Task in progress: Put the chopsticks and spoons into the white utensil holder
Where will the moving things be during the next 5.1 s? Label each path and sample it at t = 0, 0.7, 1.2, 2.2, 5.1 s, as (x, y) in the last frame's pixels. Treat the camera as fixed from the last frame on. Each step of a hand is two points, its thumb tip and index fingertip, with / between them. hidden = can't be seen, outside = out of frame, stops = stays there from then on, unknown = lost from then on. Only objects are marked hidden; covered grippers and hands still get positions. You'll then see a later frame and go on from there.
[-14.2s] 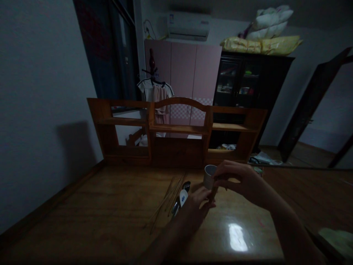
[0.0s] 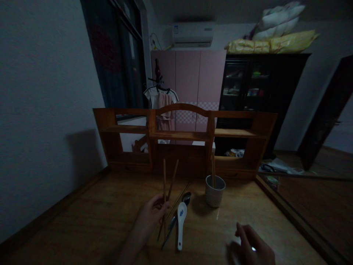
wooden chopstick pair: (167, 197) (160, 211) (162, 207) (170, 198) (214, 232)
left hand: (169, 202)/(169, 202) (163, 211)/(160, 212) (166, 207)/(163, 208) (174, 205)/(172, 208) (193, 231)/(196, 239)
right hand: (233, 242)/(232, 228) (230, 242)/(231, 232) (231, 244)/(229, 225) (232, 238)/(233, 234) (217, 230)/(215, 223)

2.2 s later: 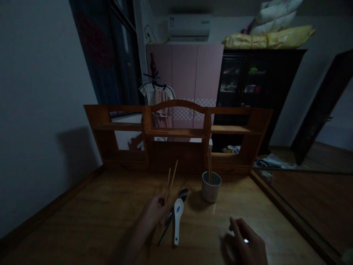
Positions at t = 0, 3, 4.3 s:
wooden chopstick pair: (167, 195) (210, 227) (219, 187)
left hand: (171, 202)/(169, 204) (190, 226)/(192, 234) (189, 233)/(195, 237)
right hand: (227, 231)/(229, 228) (212, 225)/(211, 218) (226, 172)/(230, 174)

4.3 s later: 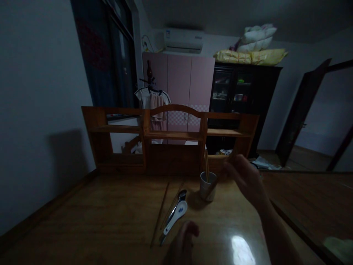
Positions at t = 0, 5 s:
wooden chopstick pair: (219, 180) (213, 168)
dark brown chopstick pair: (160, 213) (161, 192)
left hand: (191, 228)/(197, 233) (162, 206)/(163, 206)
right hand: (225, 166)/(228, 168) (208, 229)/(201, 224)

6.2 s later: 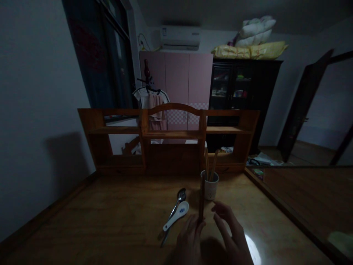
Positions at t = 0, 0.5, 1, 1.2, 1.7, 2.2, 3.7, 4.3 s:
dark brown chopstick pair: (201, 201) (204, 201) (196, 211) (199, 210) (202, 209) stops
left hand: (201, 222)/(206, 217) (201, 222)/(205, 225) unknown
right hand: (219, 217)/(215, 206) (211, 199)/(205, 198) (210, 203)/(205, 201) (208, 208)/(203, 203) (208, 208)/(203, 204) (210, 208)/(205, 205) (204, 210)/(201, 208) (204, 208)/(202, 207)

